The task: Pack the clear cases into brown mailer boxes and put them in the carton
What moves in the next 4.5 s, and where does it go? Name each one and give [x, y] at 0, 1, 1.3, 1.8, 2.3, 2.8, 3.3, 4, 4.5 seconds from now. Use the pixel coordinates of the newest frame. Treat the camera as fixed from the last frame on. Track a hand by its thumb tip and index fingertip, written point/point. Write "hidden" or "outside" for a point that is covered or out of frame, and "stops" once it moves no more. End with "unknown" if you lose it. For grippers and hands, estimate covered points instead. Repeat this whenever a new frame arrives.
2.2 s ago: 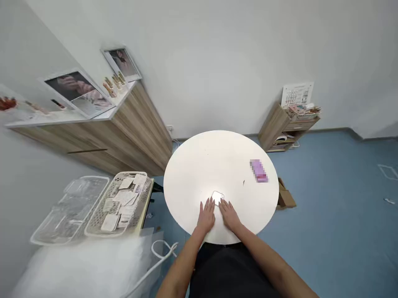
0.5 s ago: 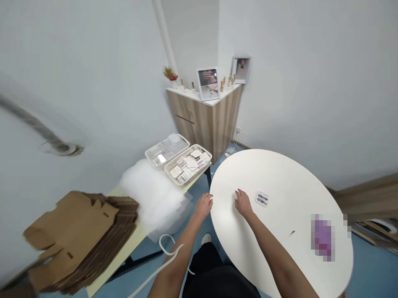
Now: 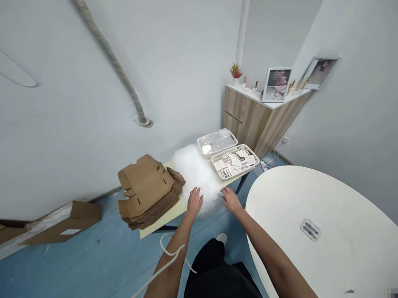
clear plastic case of press-on nails: [310, 230] [310, 230] [310, 230] [310, 230] [310, 230] [310, 230] [307, 224] [312, 225] [274, 227]
translucent white wrapping sheet: hidden [203, 188] [228, 191] [285, 219] [277, 232] [280, 228] [276, 219] stops
left hand: [201, 194]/[201, 188] [203, 189]/[205, 179] [215, 197]/[225, 189] [271, 219]/[282, 221] [262, 211]/[272, 209] [272, 240]/[274, 222] unknown
right hand: [224, 196]/[220, 192] [211, 183]/[209, 184] [243, 193]/[237, 191] [312, 252]/[306, 237] [282, 251]/[277, 249] [298, 240]/[295, 234] [306, 232]/[311, 220] [305, 230]/[319, 224] [275, 237]/[275, 222]

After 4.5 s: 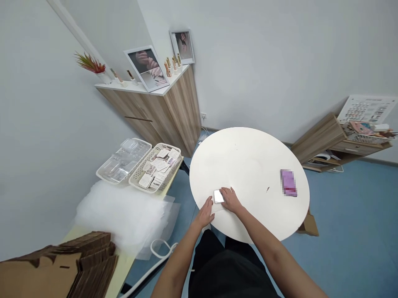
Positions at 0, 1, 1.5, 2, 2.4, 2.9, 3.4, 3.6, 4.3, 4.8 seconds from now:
translucent white wrapping sheet: [223, 190] [223, 195] [220, 196] [222, 192] [222, 194] [220, 192] [220, 190] [220, 189] [226, 198] [228, 189]
left hand: [213, 213]/[215, 202] [213, 208]/[215, 207] [221, 209]/[228, 203] [217, 202]/[224, 195] [217, 202]/[224, 195] [217, 193]/[220, 188] [219, 189]/[217, 188] [218, 191]/[219, 184] [226, 205]/[227, 196] [225, 187]/[225, 186]
right hand: [224, 202]/[218, 191] [235, 204]/[233, 204] [233, 196]/[232, 197] [228, 201]/[223, 195] [228, 202]/[223, 197] [225, 191]/[223, 189] [224, 189]/[223, 185] [225, 191]/[222, 186] [232, 207]/[229, 198] [231, 189]/[232, 187]

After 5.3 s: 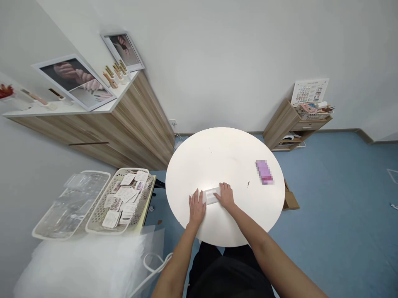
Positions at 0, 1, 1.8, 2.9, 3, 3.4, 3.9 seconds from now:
translucent white wrapping sheet: [211, 196] [204, 200] [211, 199] [213, 186] [212, 181] [207, 176] [207, 179]
left hand: [203, 202]/[203, 192] [209, 211]/[213, 200] [207, 196]/[207, 195] [210, 193]/[213, 186] [209, 186]/[211, 179] [211, 192]/[213, 182] [209, 193]/[212, 183]
right hand: [216, 192]/[219, 185] [213, 209]/[209, 198] [217, 207]/[212, 195] [216, 190]/[212, 187] [214, 184]/[212, 183] [212, 176]/[213, 176] [218, 175]/[216, 173]

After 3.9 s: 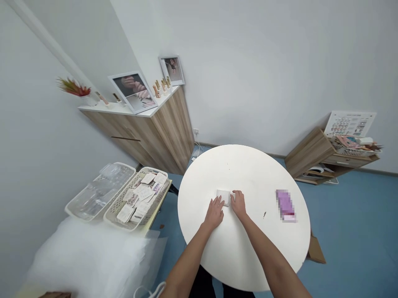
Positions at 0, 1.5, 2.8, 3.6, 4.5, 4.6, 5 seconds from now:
brown cardboard mailer box: hidden outside outside [241, 228] [233, 223] stops
left hand: [220, 212]/[225, 202] outside unknown
right hand: [232, 195]/[231, 192] outside outside [255, 249]/[249, 252] [241, 248]/[238, 250] [238, 247]/[235, 245] [246, 223]/[246, 223]

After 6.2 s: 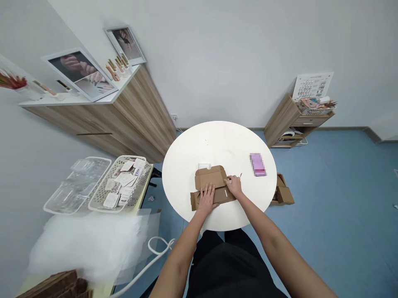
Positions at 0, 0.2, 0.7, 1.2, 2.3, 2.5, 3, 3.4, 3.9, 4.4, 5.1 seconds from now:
brown cardboard mailer box: [211, 187] [211, 187] [212, 186] [211, 186] [211, 187] [211, 187] [212, 187] [213, 186] [212, 186] [198, 185] [182, 187]
left hand: [218, 202]/[215, 185] [218, 203]/[214, 184] [219, 204]/[214, 184] [219, 203]/[214, 183] [202, 204]/[199, 189] [192, 208]/[189, 199] [198, 203]/[197, 201] [205, 199]/[203, 199] [201, 200]/[202, 198] [206, 207]/[199, 189] [191, 200]/[179, 188]
right hand: [226, 180]/[227, 180] [235, 185]/[237, 184] [233, 198]/[232, 192] [224, 195]/[225, 195] [220, 208]/[213, 186] [221, 208]/[213, 186] [221, 208]/[213, 186] [220, 208]/[213, 186] [219, 208]/[212, 187] [211, 206]/[199, 188] [205, 168]/[210, 164]

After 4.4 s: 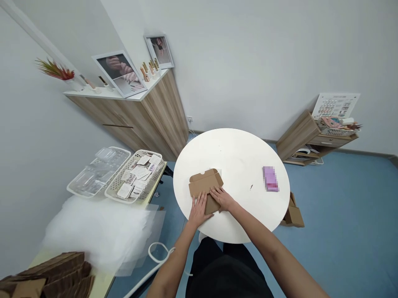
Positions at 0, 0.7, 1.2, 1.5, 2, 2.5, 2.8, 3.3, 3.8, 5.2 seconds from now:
translucent white wrapping sheet: [218, 171] [214, 175] [214, 173] [227, 176] [229, 195] [228, 193] [227, 193] [227, 193] [227, 193] hidden
brown cardboard mailer box: [207, 190] [192, 188] [193, 187] [212, 184] [228, 184] [228, 180] [229, 182] [229, 181] [231, 190] [229, 194]
left hand: [214, 213]/[208, 193] [200, 204]/[190, 189] [201, 203]/[192, 188] [217, 203]/[211, 185] [231, 204]/[227, 184] [230, 202]/[228, 183] [214, 177]/[209, 172] [220, 170]/[217, 167] [219, 183]/[221, 179] [220, 205]/[219, 193]
right hand: [218, 213]/[208, 192] [216, 174]/[221, 170] [214, 174]/[220, 171] [227, 178]/[233, 175] [230, 195]/[233, 191] [230, 190]/[233, 189] [248, 173]/[247, 177] [240, 167]/[239, 170] [245, 183]/[240, 180] [241, 205]/[238, 194]

